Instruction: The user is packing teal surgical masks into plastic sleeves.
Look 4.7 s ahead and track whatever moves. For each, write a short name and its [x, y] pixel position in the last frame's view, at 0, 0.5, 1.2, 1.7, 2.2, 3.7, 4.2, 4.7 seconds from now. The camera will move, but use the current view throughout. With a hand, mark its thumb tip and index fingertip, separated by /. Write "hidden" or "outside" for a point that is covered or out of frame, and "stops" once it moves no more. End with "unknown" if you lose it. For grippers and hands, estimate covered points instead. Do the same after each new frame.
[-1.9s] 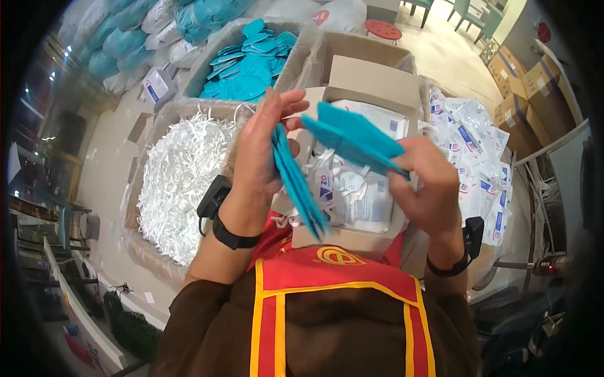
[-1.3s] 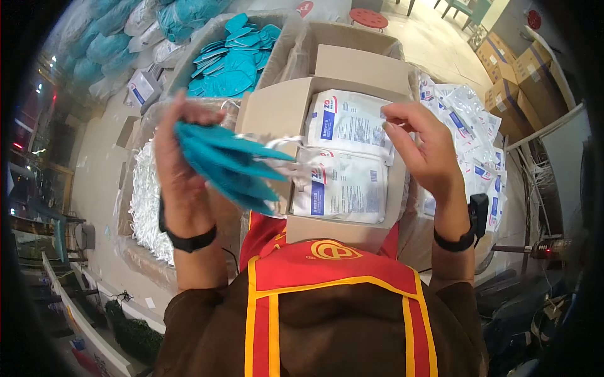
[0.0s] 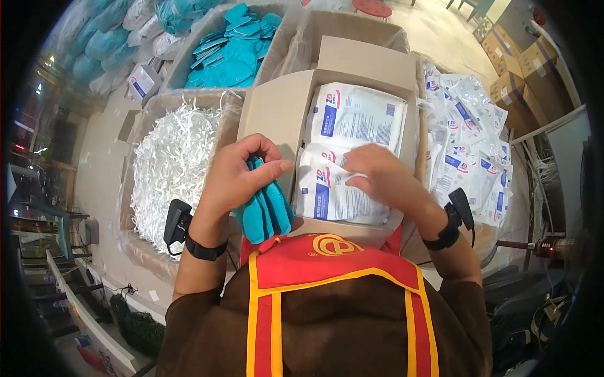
stack of teal masks: [264, 207] [277, 218] [281, 221] [294, 211] [298, 208] [273, 183] [285, 231] [287, 235]
white printed plastic sleeve: [342, 190] [339, 200] [348, 201] [353, 191] [353, 185] [361, 172] [377, 198] [368, 208]
left hand: [286, 169]/[276, 164] [310, 184]/[306, 176] [313, 197]/[307, 191] [322, 171]/[309, 162] [324, 160]/[313, 161] [285, 108]/[279, 117] [326, 184]/[340, 167] [325, 198]/[349, 167]
right hand: [352, 186]/[349, 166] [345, 182]/[341, 165] [354, 175]/[343, 161] [353, 165]/[352, 156] [364, 174]/[356, 152] [382, 210]/[389, 207] [377, 173]/[391, 162] [376, 178]/[376, 172]

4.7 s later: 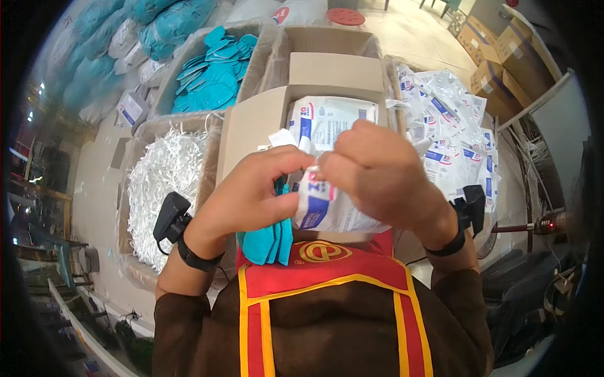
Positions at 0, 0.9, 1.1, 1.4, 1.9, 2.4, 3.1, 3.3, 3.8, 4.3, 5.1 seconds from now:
stack of teal masks: [269, 238] [263, 236] [224, 209] [267, 213] [270, 210] [278, 211] [286, 197] [288, 197] [244, 180] [264, 190] [281, 149]
white printed plastic sleeve: [338, 203] [387, 199] [491, 150] [435, 168] [434, 174] [434, 174] [434, 174] [434, 174] hidden hidden hidden
teal folded mask: hidden [309, 178] [230, 110] [299, 131] [310, 133] [320, 137] [336, 129] [335, 127] [283, 105] [330, 128] [322, 102]
left hand: [300, 200]/[318, 169] [274, 194]/[272, 181] [216, 151]/[216, 134] [272, 159]/[268, 145] [285, 155]/[280, 150] [293, 161]/[281, 157] [306, 148]/[294, 147] [309, 150]/[293, 146] [252, 118]/[253, 118] [290, 138]/[292, 122] [230, 73]/[242, 64]
right hand: [342, 175]/[340, 169] [419, 210]/[421, 205] [486, 173]/[483, 171] [435, 177]/[441, 170] [456, 177]/[473, 163] [403, 178]/[409, 159] [419, 178]/[422, 164] [434, 151]/[439, 130] [389, 170]/[391, 166] [375, 147]/[378, 139] [362, 114]/[370, 109]

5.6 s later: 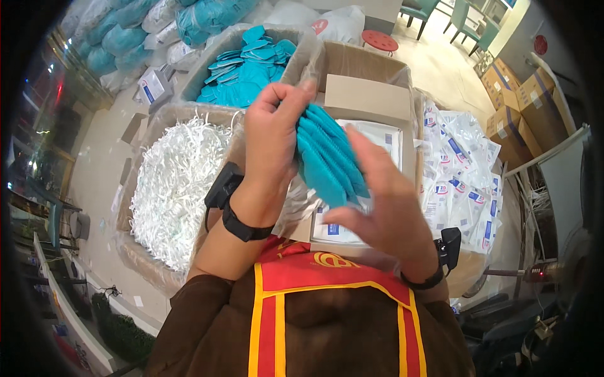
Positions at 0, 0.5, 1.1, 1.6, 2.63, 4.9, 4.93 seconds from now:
stack of teal masks: [328, 156] [379, 118] [359, 123] [322, 87] [330, 260] [348, 248] [349, 248]
left hand: [308, 82]/[304, 97] [321, 132]/[333, 83] [364, 178]/[361, 132] [312, 118]/[312, 96] [315, 250]/[344, 222] [315, 229]/[333, 217] [315, 229]/[333, 217]
right hand: [334, 201]/[349, 135] [412, 137]/[416, 78] [392, 147]/[392, 85] [351, 169]/[343, 156] [362, 210]/[363, 200] [360, 219]/[353, 206] [359, 219]/[353, 206]

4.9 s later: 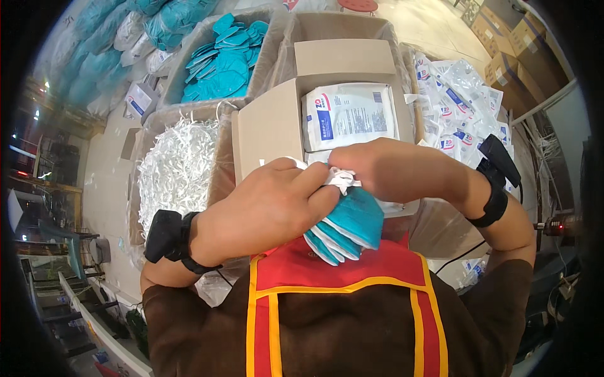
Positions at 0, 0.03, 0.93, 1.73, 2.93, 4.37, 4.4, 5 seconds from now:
stack of teal masks: [345, 224] [346, 224] [303, 240] [289, 205] [315, 210] [282, 188] [265, 173] [313, 213]
left hand: [305, 209]/[322, 194] [305, 209]/[322, 194] [270, 233]/[282, 201] [253, 200]/[264, 179] [283, 201]/[304, 178] [250, 191]/[255, 168] [238, 183]/[241, 160] [279, 205]/[300, 188]
right hand: [354, 190]/[345, 177] [353, 190]/[345, 177] [417, 246]/[421, 236] [419, 164]/[411, 177] [346, 207]/[348, 194] [444, 241]/[447, 238] [454, 240]/[457, 238] [328, 181]/[330, 168]

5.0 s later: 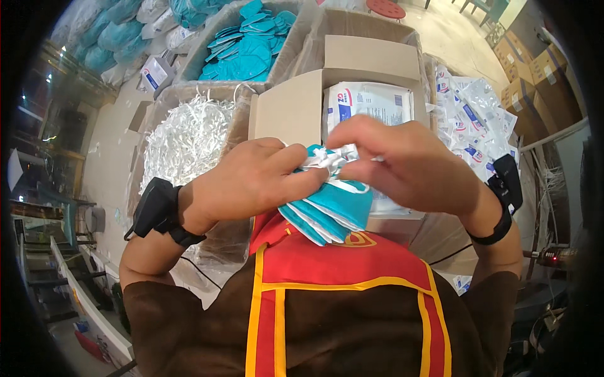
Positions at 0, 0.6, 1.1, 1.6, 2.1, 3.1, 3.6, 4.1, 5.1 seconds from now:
stack of teal masks: [327, 203] [331, 219] [304, 197] [312, 193] [325, 211] [307, 209] [285, 182] [326, 215] [331, 218]
left hand: [291, 191]/[316, 176] [299, 198]/[322, 188] [270, 192]/[289, 169] [273, 188]/[313, 179] [294, 208]/[333, 211] [265, 208]/[289, 189] [248, 184]/[264, 169] [286, 207]/[311, 209] [293, 204]/[318, 204]
right hand: [349, 172]/[352, 159] [367, 185]/[364, 174] [431, 244]/[431, 238] [470, 166]/[453, 185] [352, 185]/[346, 173] [422, 245]/[427, 238] [508, 185]/[496, 193] [367, 158]/[343, 128] [361, 198]/[355, 184]

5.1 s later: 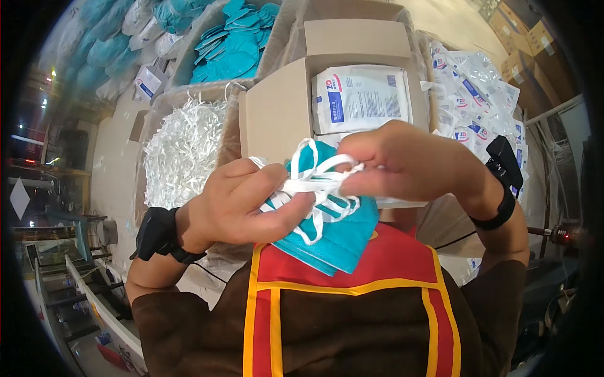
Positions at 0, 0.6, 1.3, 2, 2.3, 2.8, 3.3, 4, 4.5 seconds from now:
stack of teal masks: [323, 215] [321, 220] [290, 213] [248, 48] [228, 42] [223, 42] [219, 43] [231, 49] [242, 58]
left hand: [284, 202]/[307, 202] [288, 206]/[306, 193] [263, 182]/[268, 157] [200, 73]/[241, 47] [199, 61]/[232, 55] [197, 62]/[228, 49] [193, 64]/[220, 49] [202, 69]/[235, 61] [193, 88]/[233, 66]
right hand: [353, 191]/[347, 176] [346, 218]/[333, 193] [378, 151]/[374, 155] [317, 113]/[295, 153] [316, 146]/[295, 171] [308, 171]/[296, 164] [318, 176]/[312, 186] [326, 189]/[324, 192] [326, 165]/[308, 173]

